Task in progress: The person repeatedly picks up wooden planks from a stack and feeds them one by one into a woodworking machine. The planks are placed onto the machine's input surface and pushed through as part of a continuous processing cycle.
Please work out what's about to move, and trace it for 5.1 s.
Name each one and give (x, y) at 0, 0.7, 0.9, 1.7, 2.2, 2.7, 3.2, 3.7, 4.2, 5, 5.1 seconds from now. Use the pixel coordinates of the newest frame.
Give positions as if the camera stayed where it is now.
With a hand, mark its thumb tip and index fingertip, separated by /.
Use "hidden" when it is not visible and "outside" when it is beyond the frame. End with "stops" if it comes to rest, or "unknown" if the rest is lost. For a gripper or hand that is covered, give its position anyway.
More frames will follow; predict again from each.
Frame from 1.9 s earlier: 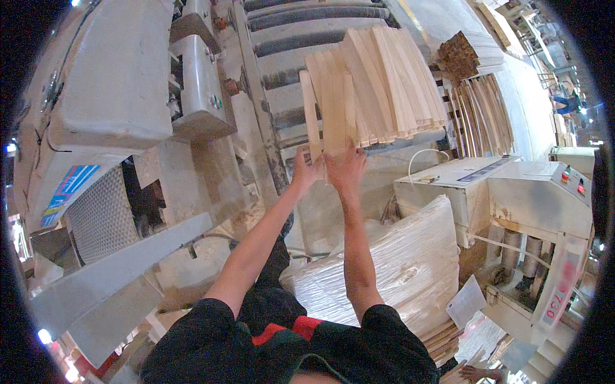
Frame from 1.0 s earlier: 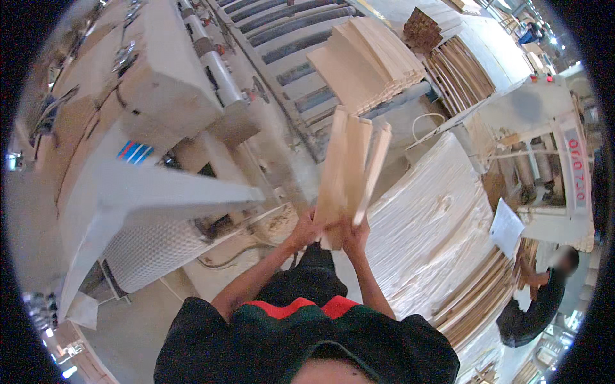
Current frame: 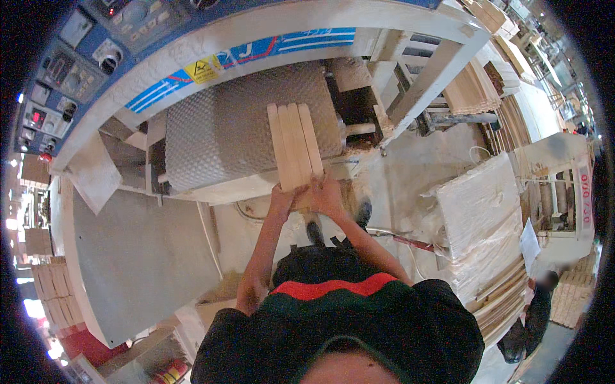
bunch of light wooden planks: (295, 149) (295, 151) (293, 149) (290, 141) (286, 141) (283, 132) (283, 114) (283, 114) (283, 114) hidden hidden
left hand: (305, 187)/(298, 179) (303, 181)/(298, 176) (301, 181)/(297, 176) (288, 171)/(293, 169) (292, 171)/(291, 169) (282, 159)/(285, 159) (270, 200)/(286, 200) (300, 190)/(301, 199) (346, 173)/(338, 184) (322, 227)/(321, 235) (317, 229)/(317, 237)
right hand: (311, 177)/(320, 175) (313, 172)/(314, 166) (312, 169)/(312, 164) (307, 164)/(309, 159) (305, 161)/(313, 156) (298, 158)/(303, 149) (329, 177)/(331, 172) (440, 153)/(441, 155) (449, 110)/(467, 110) (441, 107)/(460, 104) (441, 108)/(459, 104)

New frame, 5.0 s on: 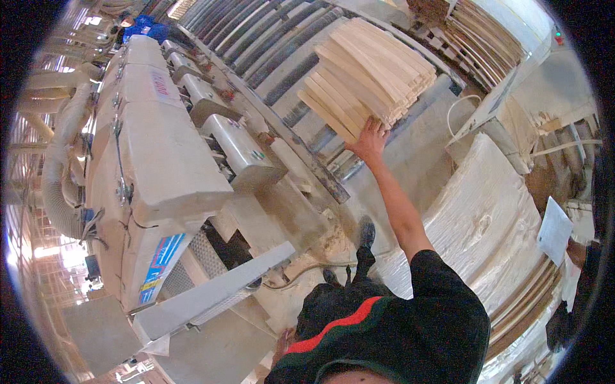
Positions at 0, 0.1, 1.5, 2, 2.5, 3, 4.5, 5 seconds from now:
bunch of light wooden planks: (332, 113) (331, 112) (311, 128) (318, 128) (328, 254) (224, 293) (201, 269) (195, 265)
left hand: (282, 328)/(291, 327) (282, 328)/(290, 327) (300, 318)/(303, 314) (288, 311)/(292, 308) (319, 286)/(321, 262) (230, 307)/(247, 294) (217, 296)/(223, 282) (251, 286)/(262, 282)
right hand: (347, 143)/(373, 115) (348, 144)/(372, 116) (325, 162)/(340, 132) (321, 166)/(345, 134) (341, 294)/(354, 258) (242, 328)/(252, 299) (209, 292)/(212, 276) (245, 312)/(245, 302)

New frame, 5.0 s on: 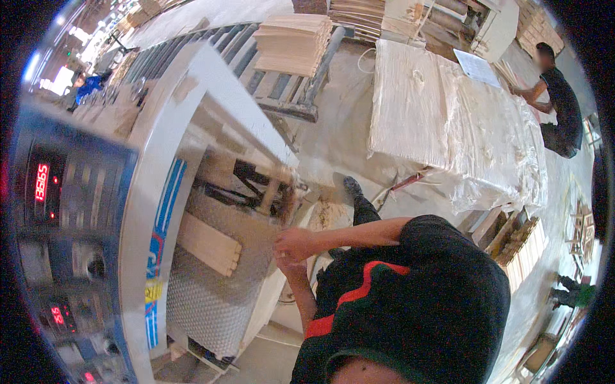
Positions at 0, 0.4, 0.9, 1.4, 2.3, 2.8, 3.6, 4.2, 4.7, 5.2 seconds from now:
bunch of light wooden planks: hidden hidden (281, 66) (280, 67) (275, 74) (279, 79) (281, 73) (286, 82) (287, 76) (286, 74)
left hand: (274, 249)/(282, 239) (293, 225)/(302, 224) (306, 224)/(312, 223) (310, 219)/(314, 220) (290, 112)/(296, 116) (280, 81)/(272, 95) (287, 82)/(277, 88) (304, 89)/(280, 94) (307, 80)/(275, 83) (306, 81)/(276, 82)
right hand: (282, 260)/(276, 246) (311, 96)/(320, 75) (301, 84)/(314, 63) (295, 86)/(309, 65) (291, 79)/(298, 72) (307, 72)/(314, 66) (300, 79)/(311, 66) (313, 84)/(319, 85) (317, 81)/(318, 83) (317, 80)/(322, 75)

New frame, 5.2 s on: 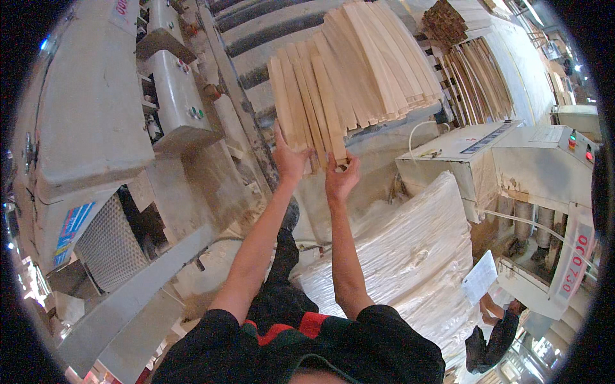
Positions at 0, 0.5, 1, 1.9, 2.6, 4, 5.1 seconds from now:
bunch of light wooden planks: (306, 113) (313, 116) (309, 118) (309, 125) (306, 134) (231, 294) (131, 266)
left hand: (315, 149)/(277, 120) (313, 150)/(293, 136) (306, 152)/(288, 139) (303, 160)/(294, 150) (307, 163)/(297, 148) (242, 325)/(233, 300) (142, 274)/(145, 267)
right hand: (332, 155)/(346, 154) (341, 157)/(345, 155) (332, 158)/(342, 156) (327, 174)/(327, 171) (317, 183)/(319, 181) (245, 331)/(247, 319) (149, 292)/(151, 287)

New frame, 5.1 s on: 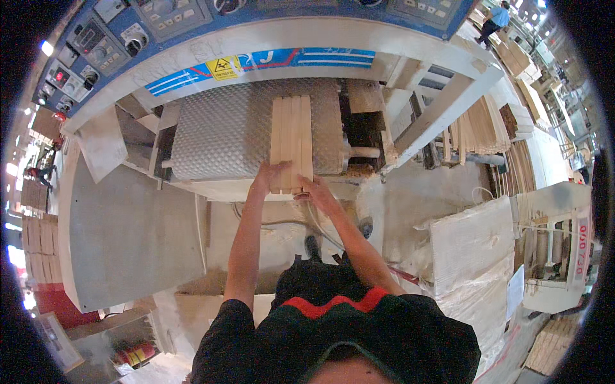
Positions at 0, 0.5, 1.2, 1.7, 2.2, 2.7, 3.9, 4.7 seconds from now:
bunch of light wooden planks: (291, 144) (294, 133) (292, 132) (293, 114) (293, 114) (293, 114) (293, 114) hidden
left hand: (288, 163)/(287, 164) (280, 140)/(289, 144) (267, 159)/(279, 157) (315, 206)/(322, 208) (411, 188)/(408, 191) (439, 142)/(433, 144) (448, 146)/(443, 146) (447, 168)/(442, 169)
right hand: (301, 178)/(295, 179) (304, 165)/(298, 166) (302, 165)/(297, 167) (349, 199)/(348, 206) (455, 164)/(459, 168) (451, 152)/(456, 153) (454, 155)/(458, 159) (459, 178)/(457, 176)

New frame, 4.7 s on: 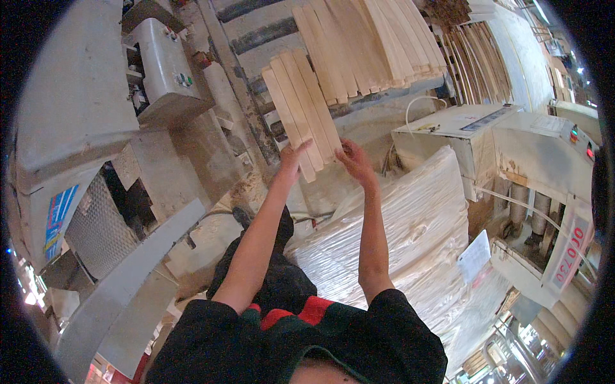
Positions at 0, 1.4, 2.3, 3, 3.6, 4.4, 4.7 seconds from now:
bunch of light wooden planks: (301, 112) (262, 275) (112, 285) (99, 283) (91, 271) (100, 271) (100, 271)
left hand: (310, 143)/(309, 140) (249, 269)/(248, 258) (138, 265)/(141, 255) (127, 258)/(132, 247) (122, 254)/(126, 245) (189, 262)/(196, 257) (242, 230)/(248, 220)
right hand: (336, 152)/(338, 143) (265, 269)/(268, 258) (151, 270)/(153, 261) (136, 266)/(139, 259) (132, 254)/(133, 245) (216, 248)/(225, 247) (309, 157)/(310, 155)

